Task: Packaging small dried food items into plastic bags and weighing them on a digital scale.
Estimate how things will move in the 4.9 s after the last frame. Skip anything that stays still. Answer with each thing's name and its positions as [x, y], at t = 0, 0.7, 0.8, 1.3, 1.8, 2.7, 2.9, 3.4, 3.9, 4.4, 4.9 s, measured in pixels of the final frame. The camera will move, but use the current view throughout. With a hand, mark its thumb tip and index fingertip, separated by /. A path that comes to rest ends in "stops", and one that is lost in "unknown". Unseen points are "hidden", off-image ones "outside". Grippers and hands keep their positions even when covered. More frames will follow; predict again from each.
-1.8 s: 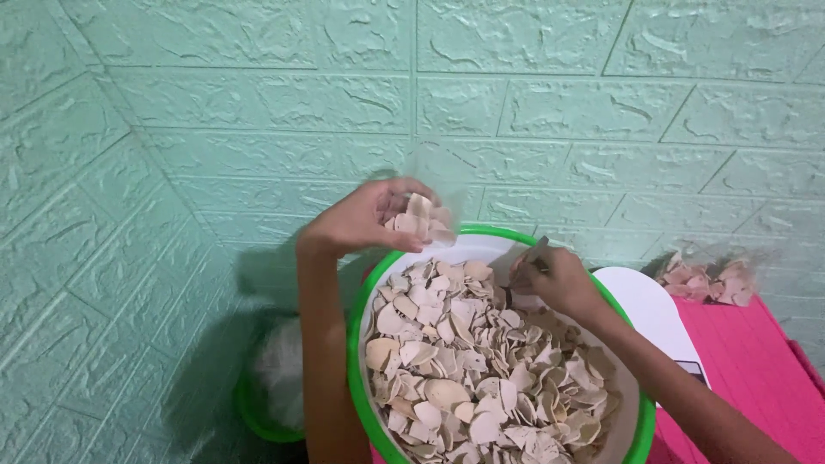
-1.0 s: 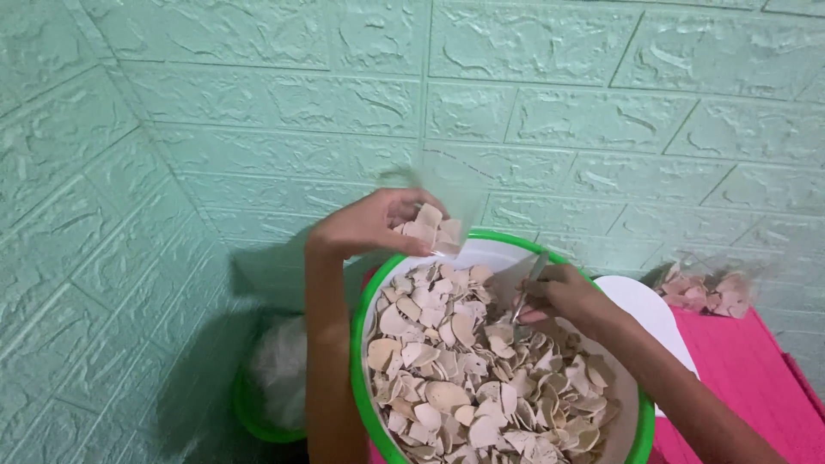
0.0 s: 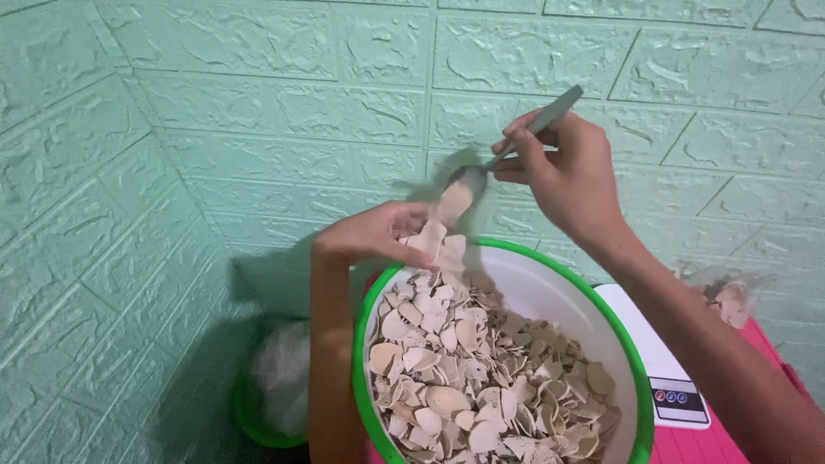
metal spoon: [513, 144] [523, 246] [515, 262] [528, 272] [524, 301] [509, 152] [577, 139] [519, 284] [532, 275] [525, 281] [519, 300]
clear plastic bag of dried chips: [437, 240] [432, 207] [432, 207] [430, 210] [430, 216] [435, 228] [429, 216] [429, 213] [429, 214] [431, 217] [431, 226]
left hand: [428, 269]/[450, 214] [434, 233]/[439, 205] [435, 235]/[442, 201] [434, 247]/[442, 205] [432, 251]/[441, 213] [435, 266]/[448, 232] [435, 243]/[439, 221] [439, 229]/[438, 219] [437, 232]/[437, 221] [438, 234]/[436, 223] [437, 245]/[440, 230]
right hand: [512, 133]/[505, 136] [513, 240]/[517, 246] [505, 258]/[509, 264] [517, 270]/[519, 282] [516, 288]/[523, 296] [514, 144]/[502, 142] [589, 129]/[575, 125] [514, 292]/[517, 288] [529, 277]/[528, 280] [516, 295]/[511, 298] [512, 289]/[518, 301]

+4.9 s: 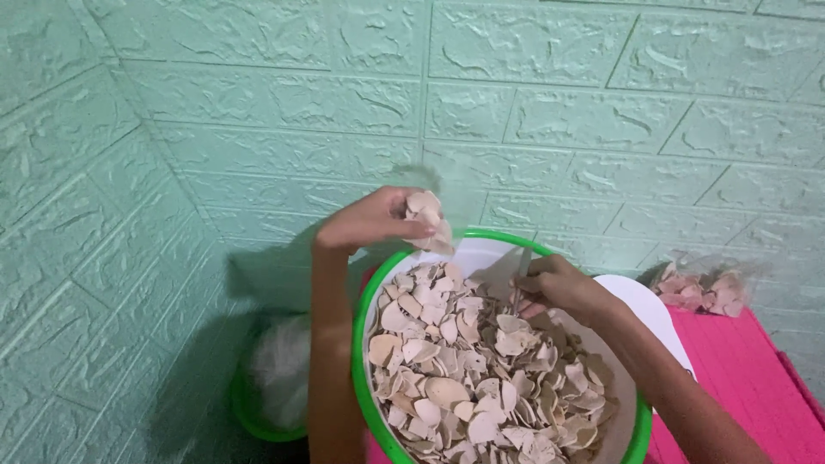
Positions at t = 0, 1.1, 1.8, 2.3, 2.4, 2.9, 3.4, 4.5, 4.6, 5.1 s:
metal spoon: [518, 291] [523, 147] [553, 113] [569, 213] [558, 227] [541, 261] [541, 265] [537, 283] stops
clear plastic bag of dried chips: [429, 218] [429, 231] [434, 202] [406, 183] [407, 184] [415, 189] [419, 192] [407, 183] [410, 184] [419, 203]
left hand: [436, 237]/[438, 221] [427, 266]/[447, 231] [430, 240]/[441, 195] [419, 192]/[417, 159] [423, 195]/[420, 171] [429, 206]/[424, 181] [430, 217]/[424, 178] [419, 196]/[410, 183] [421, 197]/[412, 184] [427, 220]/[422, 203]
right hand: [511, 281]/[518, 293] [526, 133]/[522, 138] [570, 100]/[562, 100] [581, 198]/[572, 201] [560, 214]/[560, 215] [546, 251]/[543, 253] [546, 255]/[544, 256] [528, 285]/[527, 293] [532, 280]/[529, 288] [532, 274]/[534, 279]

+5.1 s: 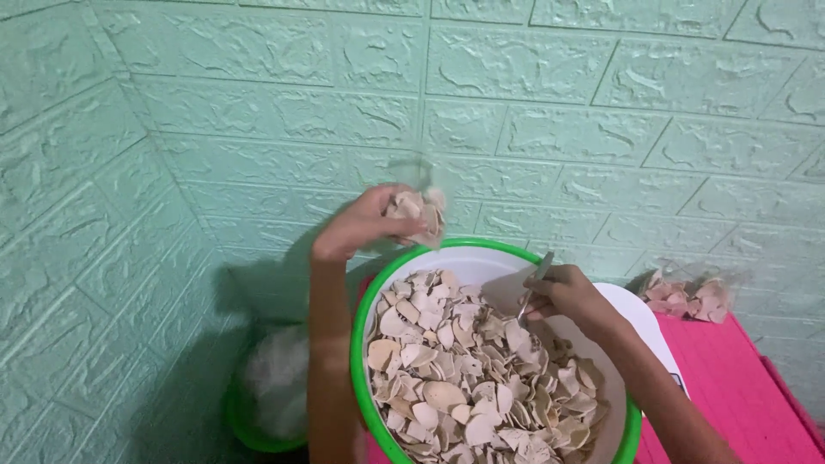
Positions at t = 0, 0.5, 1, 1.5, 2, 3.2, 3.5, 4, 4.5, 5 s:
metal spoon: [530, 294] [536, 225] [493, 158] [564, 229] [543, 296] [573, 301] stops
clear plastic bag of dried chips: [418, 211] [426, 241] [433, 234] [420, 209] [405, 196] [686, 266] [706, 301] [640, 310] [631, 320] [631, 321]
left hand: [425, 228]/[421, 211] [427, 260]/[434, 235] [429, 259]/[430, 234] [418, 213]/[418, 195] [409, 230]/[406, 185] [451, 282]/[457, 244] [451, 287]/[472, 250] [500, 340]/[503, 309] [496, 341]/[496, 316] [493, 340]/[491, 311]
right hand: [525, 281]/[528, 286] [537, 204]/[535, 217] [504, 140]/[504, 144] [567, 207]/[567, 214] [547, 282]/[564, 267] [657, 282]/[664, 265] [680, 317]/[680, 311] [634, 322]/[657, 336] [656, 318]/[657, 313] [677, 313]/[669, 312]

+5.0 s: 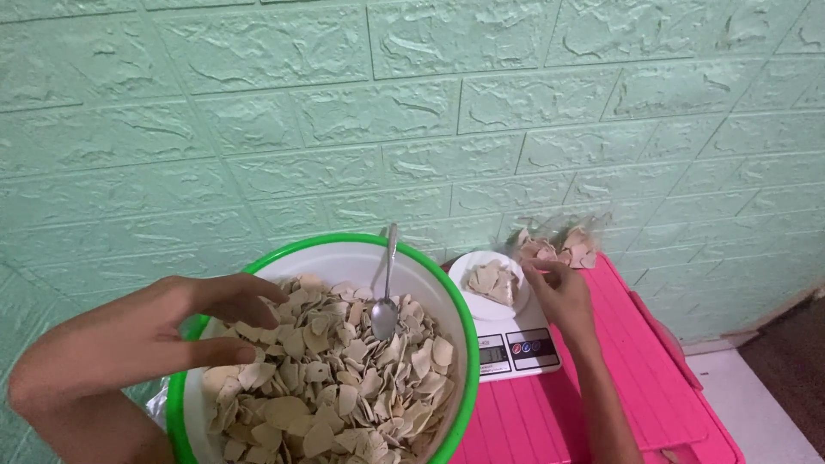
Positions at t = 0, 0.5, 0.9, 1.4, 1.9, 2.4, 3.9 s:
clear plastic bag of dried chips: [492, 282] [492, 282] [492, 279] [496, 279] [531, 266] [581, 253] [595, 254]
right hand: [527, 267]/[528, 266] [526, 268]/[527, 266] [514, 272]/[515, 275] [524, 271]/[522, 273] [556, 259]/[556, 261] [599, 253]/[587, 241] [595, 267]/[621, 240]

